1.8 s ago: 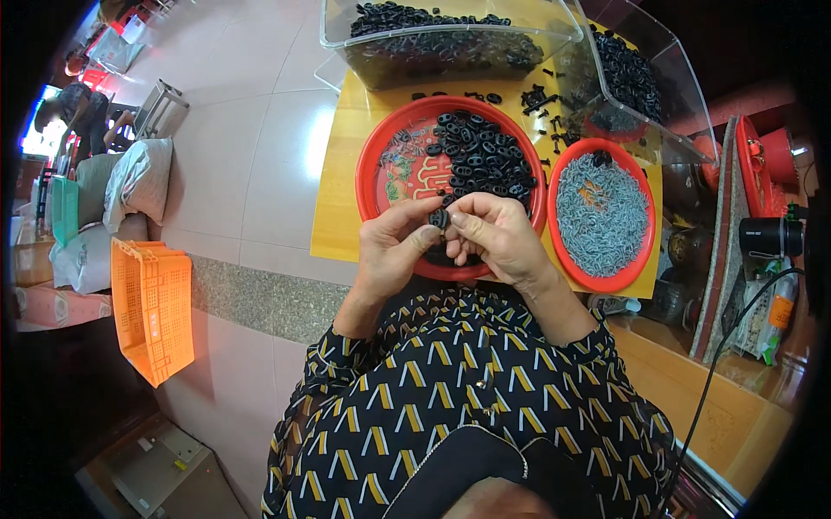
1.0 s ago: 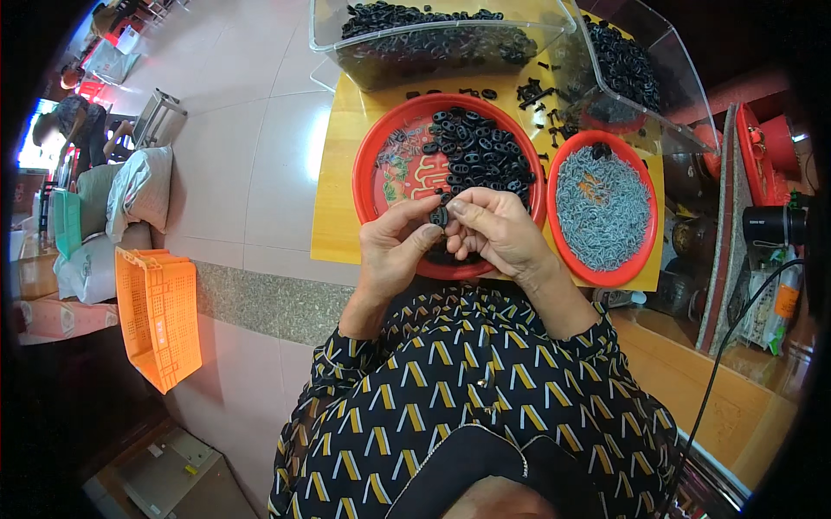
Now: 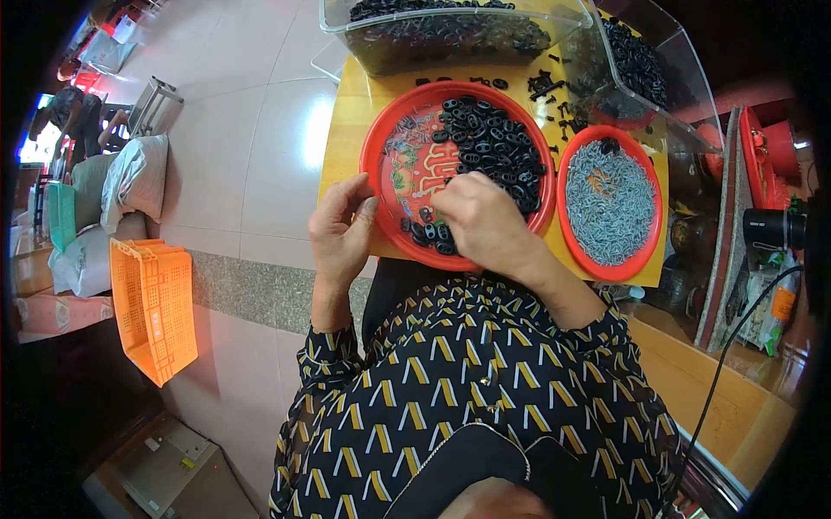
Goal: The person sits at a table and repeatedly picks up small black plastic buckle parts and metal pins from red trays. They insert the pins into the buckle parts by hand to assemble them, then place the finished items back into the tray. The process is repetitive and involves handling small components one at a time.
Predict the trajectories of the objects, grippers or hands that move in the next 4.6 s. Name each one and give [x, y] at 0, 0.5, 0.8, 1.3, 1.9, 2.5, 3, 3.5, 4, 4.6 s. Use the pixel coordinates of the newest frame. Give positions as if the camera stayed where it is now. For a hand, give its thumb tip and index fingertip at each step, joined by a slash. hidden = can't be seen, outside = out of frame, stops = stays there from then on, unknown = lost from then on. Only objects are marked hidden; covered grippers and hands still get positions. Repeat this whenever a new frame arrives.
small black buckle insert: hidden hidden hidden [453, 188] [458, 189] [457, 190] [442, 181] [430, 185] [452, 192] [463, 202]
small metal pin: hidden hidden hidden hidden hidden [432, 178] [433, 178] [423, 182] [444, 191] [459, 203]
left hand: [374, 201]/[366, 178] [397, 172]/[400, 162] [411, 172]/[406, 162] [417, 169]/[413, 157] [407, 162]/[411, 155] [423, 180]/[425, 173] [428, 178]/[428, 176] [412, 175]/[413, 178] [431, 188]/[437, 191] [452, 200]/[454, 201]
right hand: [450, 214]/[443, 207] [432, 218]/[428, 206] [442, 220]/[435, 211] [465, 217]/[461, 215] [479, 198]/[473, 183] [462, 193]/[456, 182] [448, 182]/[441, 182] [440, 184]/[439, 185] [460, 195]/[457, 189] [469, 205]/[467, 199]

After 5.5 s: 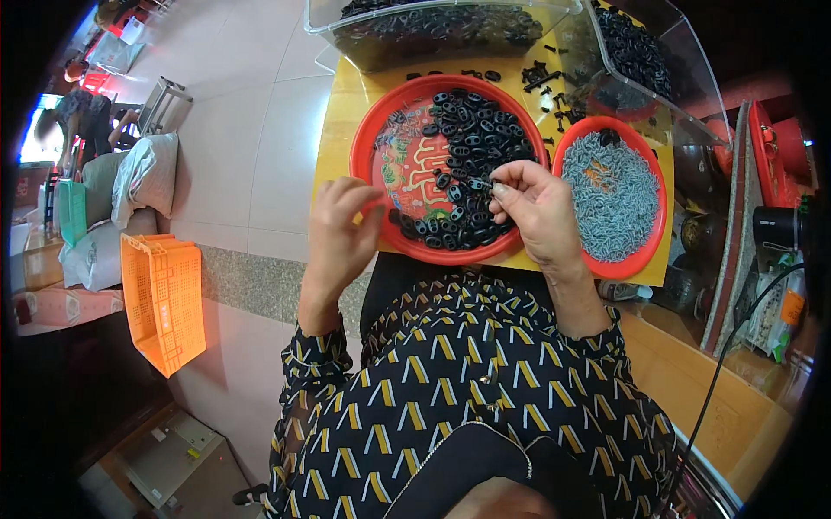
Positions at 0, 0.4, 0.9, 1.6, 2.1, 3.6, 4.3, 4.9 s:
small black buckle insert: [491, 188] [489, 190] [484, 188] [452, 193] [448, 199] hidden hidden hidden
left hand: [376, 204]/[375, 192] [408, 225]/[408, 216] [426, 193]/[426, 182] [420, 204]/[427, 180] [430, 212]/[431, 183] [441, 217]/[442, 191] [434, 220]/[431, 188] [366, 205]/[365, 189]
right hand: [498, 188]/[492, 179] [494, 195]/[490, 185] [491, 192]/[487, 182] [455, 195]/[454, 191] [452, 201]/[453, 195] [443, 206]/[442, 201] [449, 204]/[445, 207] [448, 182]/[447, 179]

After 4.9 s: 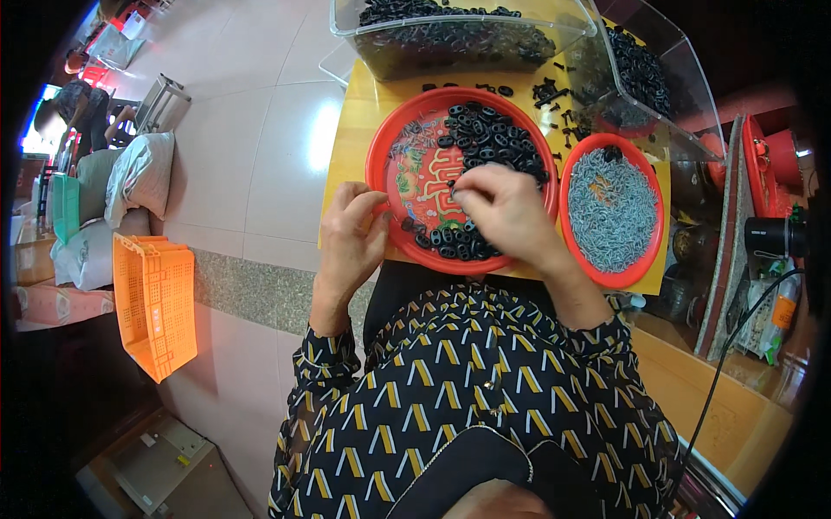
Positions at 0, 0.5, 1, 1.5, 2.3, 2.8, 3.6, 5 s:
small black buckle insert: hidden hidden [470, 203] [479, 214] [461, 212] [459, 214] [456, 210] [498, 199]
left hand: [381, 212]/[381, 197] [377, 213]/[379, 201] [402, 211]/[407, 197] [412, 190]/[413, 181] [451, 211]/[454, 203] [433, 204]/[433, 190] [442, 209]/[439, 196] [452, 204]/[455, 191]
right hand: [466, 193]/[464, 190] [412, 219]/[410, 210] [478, 201]/[486, 196] [483, 215]/[480, 210] [464, 214]/[463, 207] [466, 216]/[461, 202] [462, 215]/[463, 204] [505, 201]/[499, 195]

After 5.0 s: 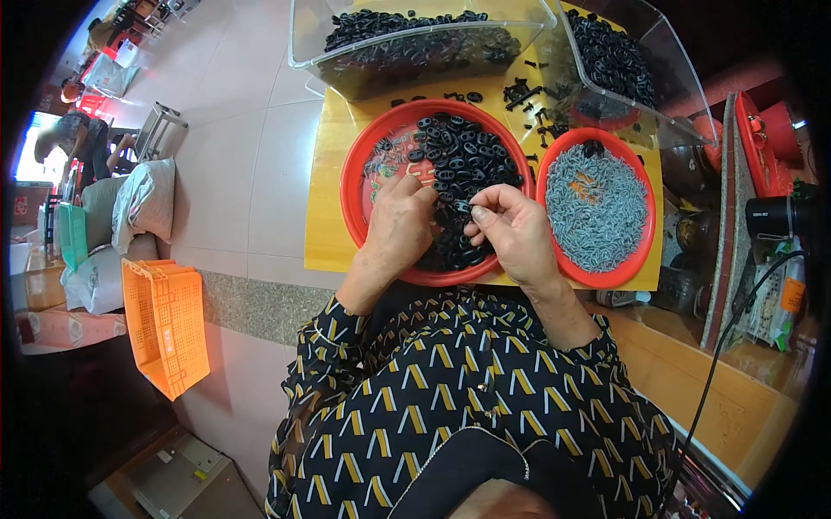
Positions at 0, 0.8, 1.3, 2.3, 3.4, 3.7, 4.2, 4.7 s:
small black buckle insert: [469, 209] [432, 220] [433, 221] [432, 225] hidden hidden hidden hidden
left hand: [429, 216]/[429, 204] [410, 226]/[408, 210] [419, 234]/[416, 219] [405, 235]/[409, 210] [421, 240]/[422, 217] [421, 239]/[425, 217] [421, 233]/[423, 208] [426, 242]/[425, 215]
right hand: [476, 210]/[470, 204] [438, 221]/[434, 216] [437, 222]/[435, 216] [434, 227]/[435, 222] [433, 232]/[430, 222] [432, 231]/[428, 219] [439, 215]/[429, 213] [433, 226]/[428, 230]

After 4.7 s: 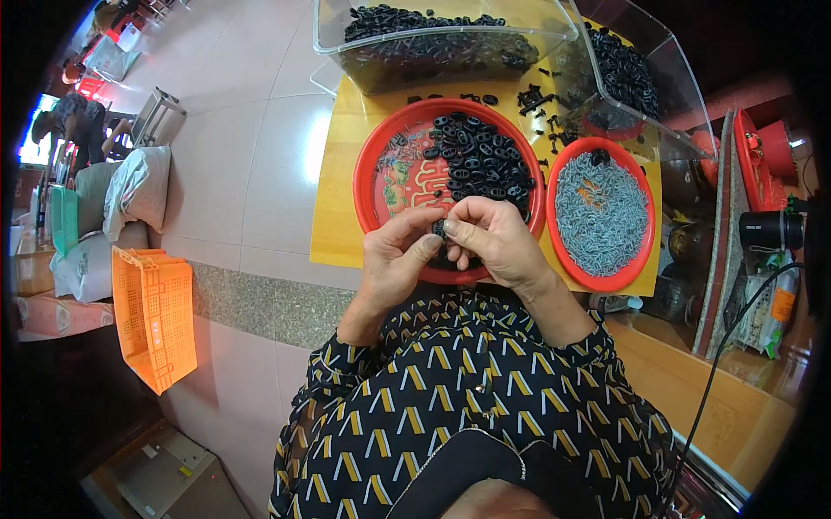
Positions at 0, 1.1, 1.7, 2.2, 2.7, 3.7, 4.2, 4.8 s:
small black buckle insert: hidden hidden hidden [487, 213] [486, 216] [445, 228] stops
left hand: [440, 239]/[441, 212] [386, 221]/[382, 208] [387, 217]/[382, 207] [422, 212]/[424, 201] [441, 215]/[444, 201] [425, 220]/[430, 217] [428, 225]/[430, 218] [434, 224]/[437, 224]
right hand: [450, 223]/[443, 227] [449, 203]/[442, 198] [416, 223]/[409, 210] [492, 209]/[504, 208] [485, 216]/[493, 213] [453, 227]/[452, 218] [450, 229]/[452, 221] [453, 231]/[455, 226]

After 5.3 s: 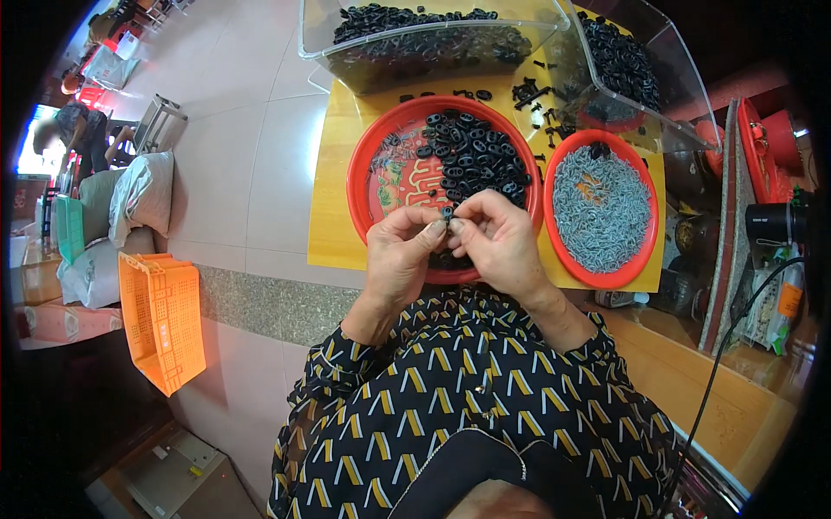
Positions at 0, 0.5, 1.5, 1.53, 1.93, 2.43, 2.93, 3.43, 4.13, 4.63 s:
small black buckle insert: [449, 222] [495, 202] [452, 210] [454, 209] [445, 216] [442, 216] [443, 219] hidden hidden hidden
left hand: [436, 222]/[438, 216] [449, 180]/[447, 167] [432, 212]/[431, 199] [431, 211]/[430, 200] [415, 218]/[417, 196] [420, 226]/[422, 201] [427, 230]/[429, 205] [429, 229]/[432, 206] [432, 228]/[435, 205] [437, 226]/[437, 198]
right hand: [458, 222]/[459, 216] [500, 205]/[495, 194] [459, 206]/[454, 202] [460, 206]/[454, 202] [455, 215]/[452, 210] [448, 219]/[449, 213] [448, 223]/[449, 217] [446, 221]/[443, 213] [444, 221]/[442, 212] [453, 207]/[445, 208]

